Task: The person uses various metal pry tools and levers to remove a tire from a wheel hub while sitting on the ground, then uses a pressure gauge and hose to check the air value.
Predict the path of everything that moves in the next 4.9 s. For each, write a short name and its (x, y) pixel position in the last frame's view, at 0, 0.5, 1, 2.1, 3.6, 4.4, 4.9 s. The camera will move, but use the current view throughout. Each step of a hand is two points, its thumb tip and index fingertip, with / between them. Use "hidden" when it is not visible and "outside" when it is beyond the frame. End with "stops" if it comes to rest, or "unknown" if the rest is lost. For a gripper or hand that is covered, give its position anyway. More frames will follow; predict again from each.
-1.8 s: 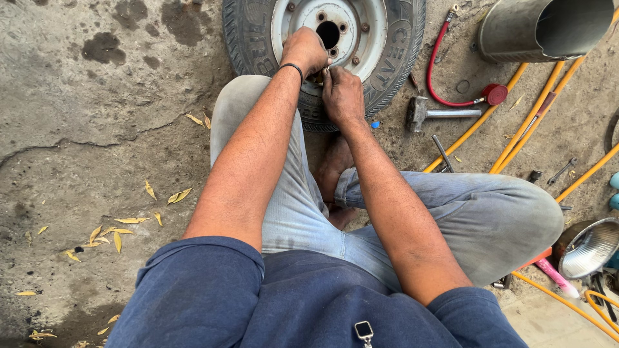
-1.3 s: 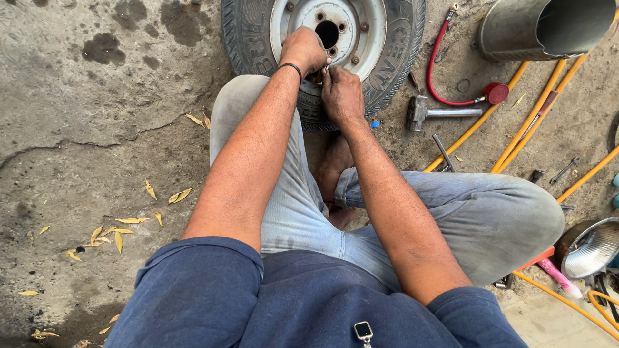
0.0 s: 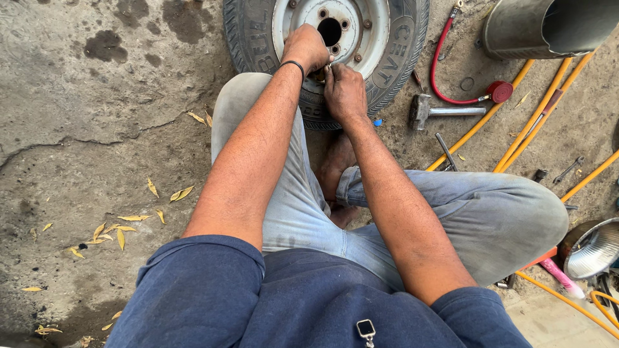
red pressure gauge with red hose: (499, 92) (499, 92) (499, 92) (495, 83) (313, 3) (332, 2) (255, 41)
left hand: (332, 58)/(318, 54) (332, 58)/(317, 52) (333, 59)/(318, 53) (346, 31)/(338, 26) outside/(318, 11) outside/(329, 17) (232, 6)/(251, 9)
right hand: (327, 69)/(331, 76) (328, 69)/(331, 77) (329, 71)/(332, 78) (430, 81)/(447, 78) (363, 38)/(358, 37) (326, 60)/(327, 54) (346, 89)/(346, 73)

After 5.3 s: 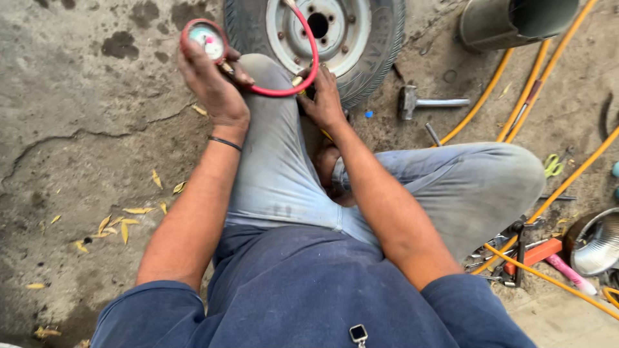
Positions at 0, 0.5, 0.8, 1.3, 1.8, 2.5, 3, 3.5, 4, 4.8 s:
red pressure gauge with red hose: (205, 43) (210, 42) (219, 41) (228, 31) (231, 29) (202, 85) (228, 78) (231, 77) stops
yellow air hose with brass nozzle: (474, 110) (489, 105) (480, 93) (474, 100) (475, 100) (476, 95) (474, 95) (477, 94) (478, 96) (473, 96)
left hand: (193, 44)/(201, 30) (193, 46)/(200, 29) (225, 54)/(201, 26) (234, 42)/(218, 24) (229, 45)/(212, 26) (203, 96)/(195, 70) (231, 86)/(227, 73) (234, 84)/(230, 73) stops
right hand: (304, 94)/(308, 69) (394, 31)/(402, 48) (325, 49)/(340, 49) (325, 55)/(329, 61) (324, 58)/(345, 45) (316, 44)/(329, 50) (307, 54)/(325, 54) stops

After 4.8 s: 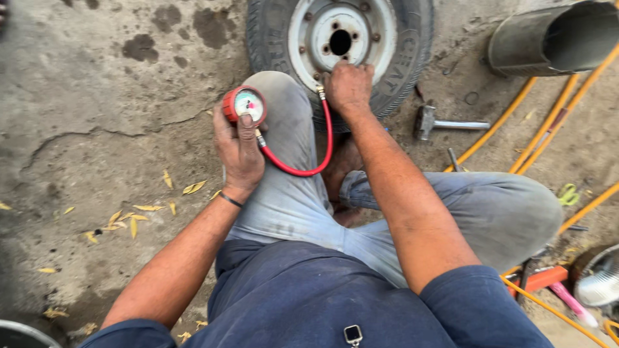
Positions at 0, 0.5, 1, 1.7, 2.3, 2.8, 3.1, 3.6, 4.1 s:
red pressure gauge with red hose: (245, 105) (248, 106) (247, 106) (248, 110) (247, 105) (248, 106) (249, 106) (242, 107) (207, 103)
yellow air hose with brass nozzle: (495, 126) (498, 127) (497, 127) (498, 129) (500, 124) (501, 124) (502, 127) (504, 136) (500, 140)
left hand: (250, 115)/(245, 99) (250, 116)/(246, 100) (251, 117)/(245, 101) (250, 118)/(246, 102) (251, 114)/(246, 99) (251, 116)/(246, 99) (251, 115)/(248, 101) (244, 115)/(236, 97) (189, 116)/(203, 92)
right hand: (327, 76)/(342, 76) (328, 76)/(343, 77) (327, 75)/(343, 76) (327, 77)/(342, 78) (327, 74)/(342, 76) (326, 74)/(342, 77) (327, 75)/(342, 78) (322, 84)/(340, 83) (333, 85)/(336, 92)

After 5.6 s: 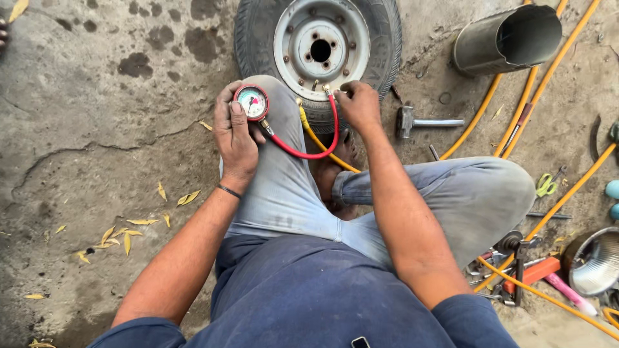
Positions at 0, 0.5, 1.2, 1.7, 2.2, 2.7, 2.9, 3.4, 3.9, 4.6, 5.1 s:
red pressure gauge with red hose: (251, 102) (270, 108) (266, 111) (267, 114) (262, 102) (264, 107) (265, 108) (265, 106) (265, 99) (255, 89) hidden
yellow air hose with brass nozzle: (474, 123) (503, 121) (523, 103) (478, 115) (485, 99) (483, 101) (481, 101) (484, 103) (502, 108) (503, 93) (503, 93)
left hand: (236, 100)/(243, 83) (253, 103)/(263, 91) (253, 110)/(262, 96) (251, 103)/(259, 89) (261, 92)/(270, 82) (264, 90)/(272, 81) (265, 90)/(272, 81) (265, 92)/(270, 79) (257, 92)/(265, 83) (229, 84)/(243, 80) (261, 80)/(256, 75)
right hand: (344, 88)/(350, 82) (310, 119)/(312, 91) outside (324, 61)/(334, 59) (326, 64)/(330, 68) (321, 62)/(328, 67) (323, 62)/(328, 68) (323, 64)/(328, 70) (314, 125)/(325, 119) (328, 139)/(337, 134) unknown

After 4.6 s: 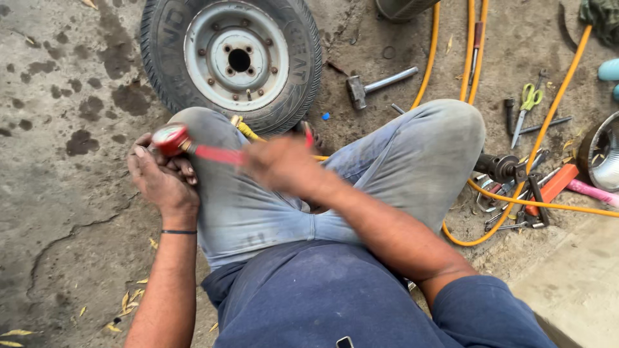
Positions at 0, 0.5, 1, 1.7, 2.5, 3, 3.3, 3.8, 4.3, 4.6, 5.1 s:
red pressure gauge with red hose: (172, 139) hidden hidden outside stops
left hand: (134, 147)/(150, 137) (163, 132)/(158, 129) (172, 105)/(167, 98) (172, 114)/(166, 108) (157, 125)/(148, 122) stops

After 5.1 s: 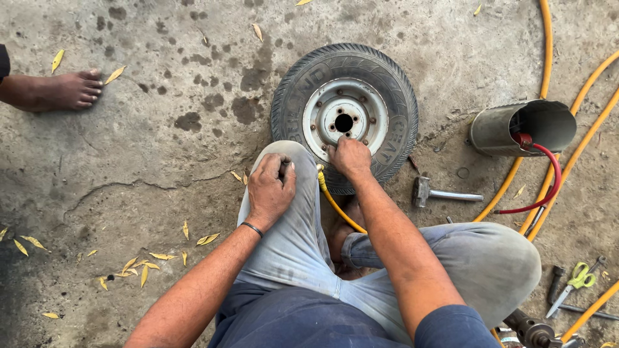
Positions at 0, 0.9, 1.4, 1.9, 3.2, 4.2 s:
left hand: (290, 166)/(286, 162) (289, 163)/(285, 159) (289, 162)/(286, 157) (289, 163)/(286, 159) (290, 166)/(283, 166) outside
right hand: (331, 147)/(343, 149) (331, 143)/(341, 146) (330, 141)/(342, 146) (331, 143)/(342, 144) (332, 179)/(331, 162) (401, 170)/(413, 155)

